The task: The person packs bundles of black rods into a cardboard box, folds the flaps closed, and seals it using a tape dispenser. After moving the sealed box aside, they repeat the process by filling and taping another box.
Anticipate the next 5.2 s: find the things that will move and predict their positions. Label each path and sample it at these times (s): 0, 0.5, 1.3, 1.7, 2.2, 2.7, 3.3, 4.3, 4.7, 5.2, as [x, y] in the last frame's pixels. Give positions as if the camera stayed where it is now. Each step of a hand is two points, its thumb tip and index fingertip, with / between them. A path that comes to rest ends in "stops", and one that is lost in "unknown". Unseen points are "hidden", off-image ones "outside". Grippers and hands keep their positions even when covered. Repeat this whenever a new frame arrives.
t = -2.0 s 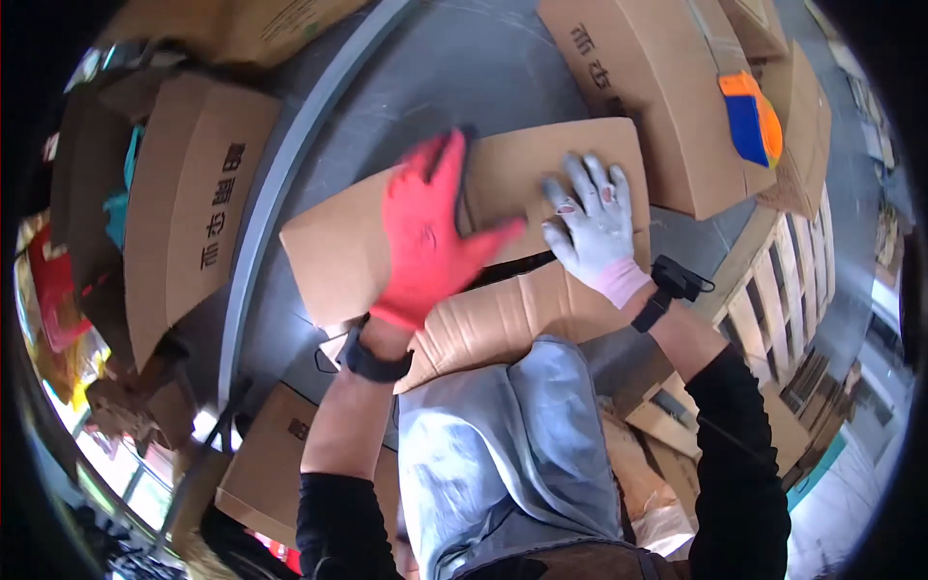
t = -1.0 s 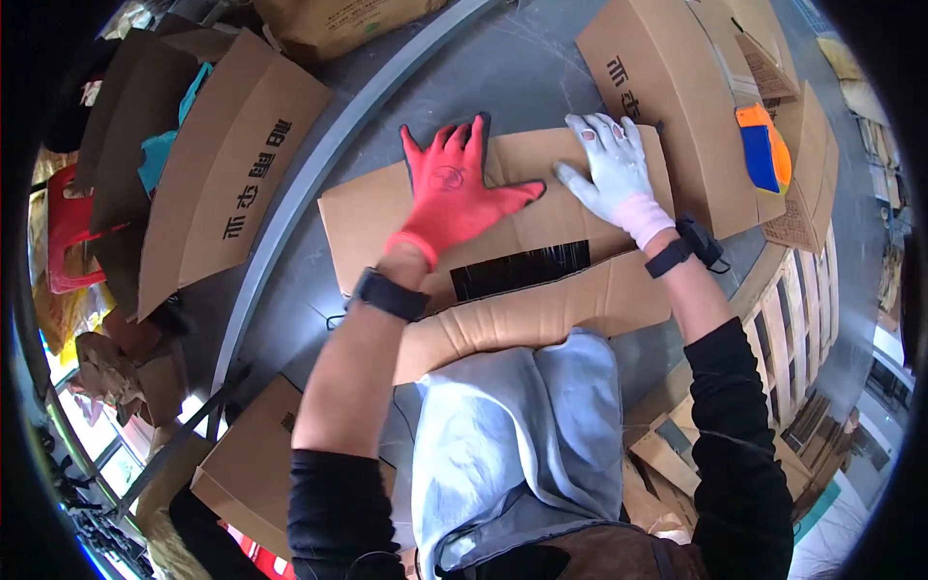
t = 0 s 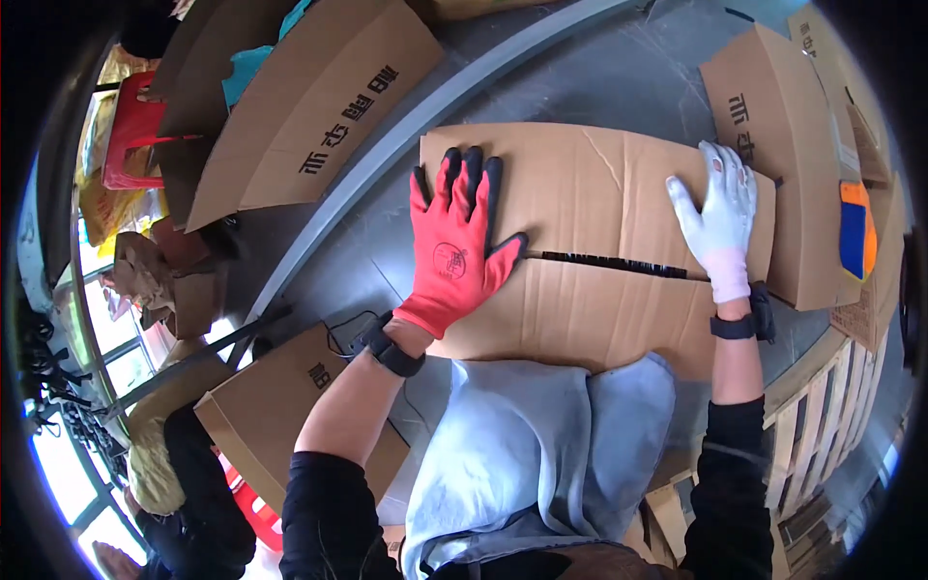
cardboard box with creased flaps: [587, 249] [602, 256] [604, 257] [624, 240] [639, 236] [621, 252] [602, 252] [611, 255] [608, 250] [628, 250]
left hand: [523, 243]/[495, 167] [536, 165]/[510, 112] [605, 114]/[594, 59] [624, 58]/[611, 79] [601, 110]/[640, 128] [631, 261]/[635, 157] [633, 178]/[596, 104] [551, 300]/[584, 194] [564, 296]/[592, 191] [602, 310]/[644, 196]
right hand: [677, 181]/[704, 148] [675, 178]/[703, 146] [671, 188]/[698, 153] [665, 204]/[697, 159] [664, 204]/[696, 161] [667, 187]/[699, 149] [643, 279]/[676, 205] [645, 279]/[675, 211] [650, 291]/[683, 221] [651, 315]/[679, 244]

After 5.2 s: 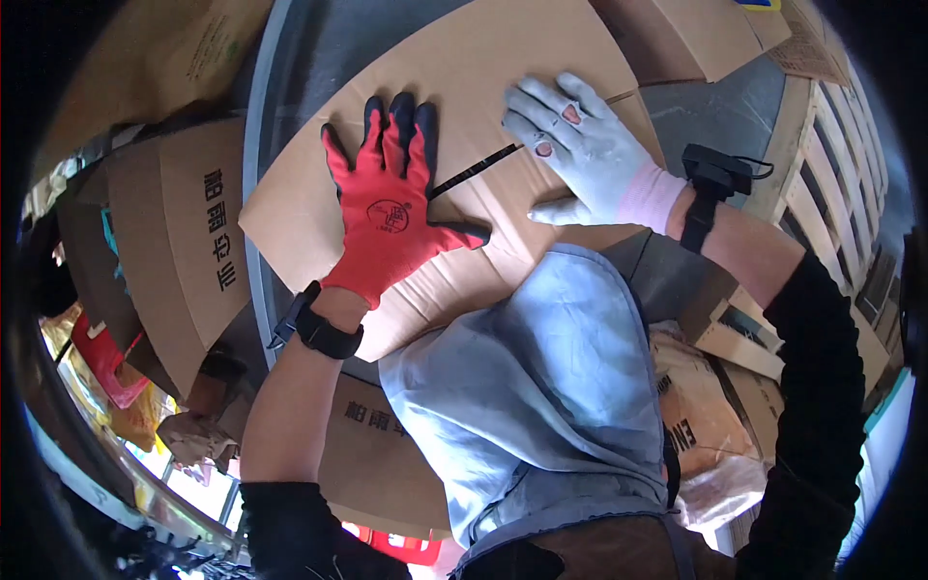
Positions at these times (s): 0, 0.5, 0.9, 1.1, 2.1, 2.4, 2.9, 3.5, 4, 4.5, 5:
cardboard box with creased flaps: [457, 167] [453, 137] [481, 122] [501, 149] [417, 133] [454, 129] [461, 138] [441, 137] [470, 159] [465, 151] [464, 114]
left hand: [480, 236]/[426, 109] [518, 242]/[435, 118] [524, 251]/[415, 124] [494, 250]/[400, 130] [412, 181]/[328, 95] [407, 173]/[323, 84] [415, 194]/[350, 88] [406, 199]/[346, 90] [445, 212]/[382, 95] [457, 199]/[399, 95] [471, 205]/[410, 95]
right hand: [539, 201]/[506, 116] [542, 217]/[510, 141] [536, 214]/[501, 142] [521, 204]/[491, 139] [618, 285]/[598, 266] [543, 204]/[526, 200] [565, 190]/[538, 183] [519, 236]/[500, 219] [536, 234]/[522, 211] [454, 149]/[502, 101] [467, 132]/[464, 73]

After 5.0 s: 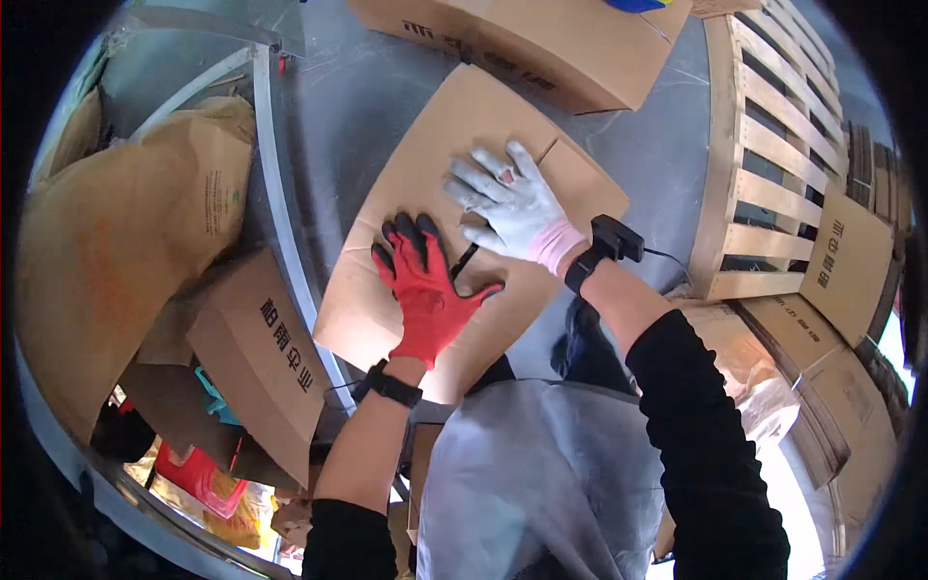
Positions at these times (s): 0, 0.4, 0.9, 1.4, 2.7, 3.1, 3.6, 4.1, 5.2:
orange and blue tape dispenser: [638, 4] [638, 4] [638, 4] [638, 4] [638, 4] outside [612, 255] [543, 291] [589, 361]
left hand: [490, 276]/[417, 215] [385, 192]/[350, 186] [417, 196]/[360, 194] [433, 340]/[349, 292] [510, 267]/[496, 259] [510, 423]/[507, 393] [445, 200]/[481, 214] [487, 281]/[507, 248] [363, 181]/[359, 177]
right hand: [467, 223]/[447, 181] [464, 229]/[440, 198] [503, 273]/[466, 221] [502, 260]/[463, 216] [578, 100]/[591, 66] [602, 7]/outside [620, 330]/[601, 277] [579, 370]/[557, 300] [590, 397]/[608, 377]

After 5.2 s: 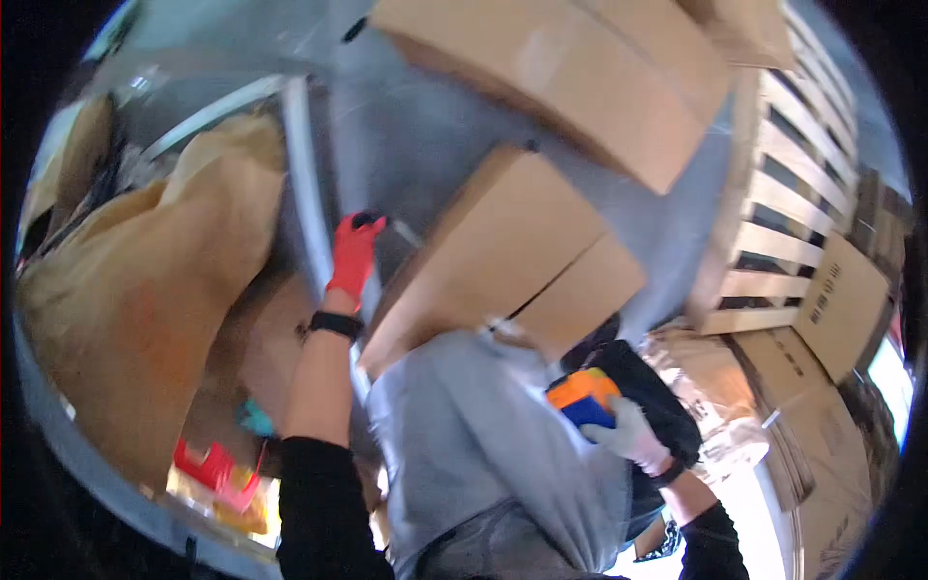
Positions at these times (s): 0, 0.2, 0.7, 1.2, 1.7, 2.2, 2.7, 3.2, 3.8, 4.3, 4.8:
cardboard box with creased flaps: [496, 275] [496, 275] [496, 275] [496, 275] [496, 275] [496, 275] [496, 275] [496, 275] [496, 275] [496, 275] [520, 283]
orange and blue tape dispenser: [586, 402] [558, 391] [579, 388] [570, 378] [567, 368] [570, 356] [576, 349] [566, 358] [561, 353] [613, 316] [727, 326]
left hand: [387, 224]/[382, 217] [387, 242]/[379, 227] [409, 253]/[398, 231] [505, 383]/[502, 364] [487, 326]/[469, 297] [544, 352]/[484, 327] [552, 346]/[497, 322] [560, 337]/[507, 322] [491, 152]/[457, 127] [491, 98]/[472, 96] [604, 249]/[601, 213]
right hand: [585, 431]/[600, 413] [564, 423]/[581, 403] [574, 421]/[587, 396] [569, 411]/[580, 389] [559, 395]/[574, 374] [566, 388]/[570, 361] [570, 372]/[572, 352] [542, 371]/[556, 368] [530, 346]/[537, 353] [601, 328]/[609, 334] [713, 334]/[705, 325]

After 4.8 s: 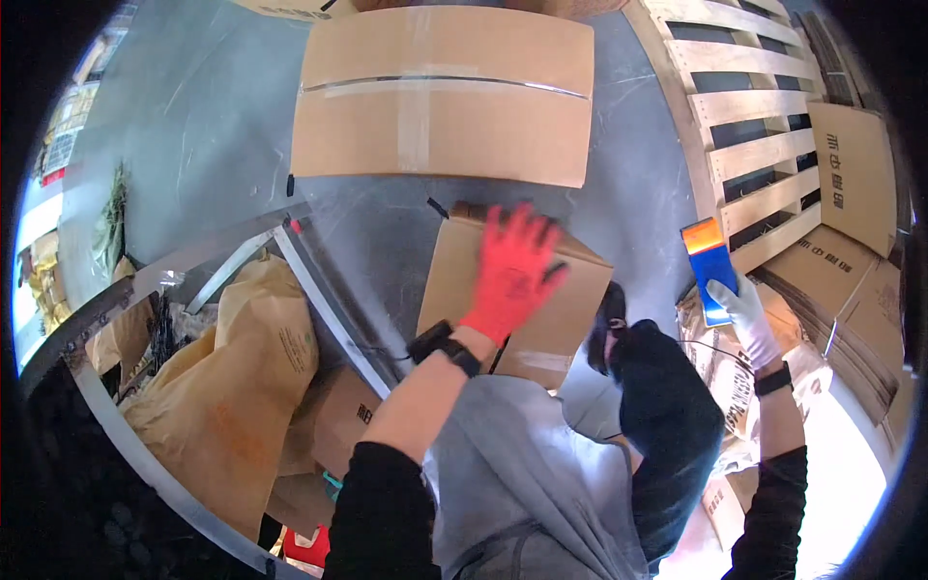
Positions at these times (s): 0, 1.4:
orange and blue tape dispenser: [710, 270] [626, 260]
left hand: [554, 255]/[538, 225] [422, 380]/[405, 383]
right hand: [706, 283]/[703, 276] [625, 249]/[620, 251]

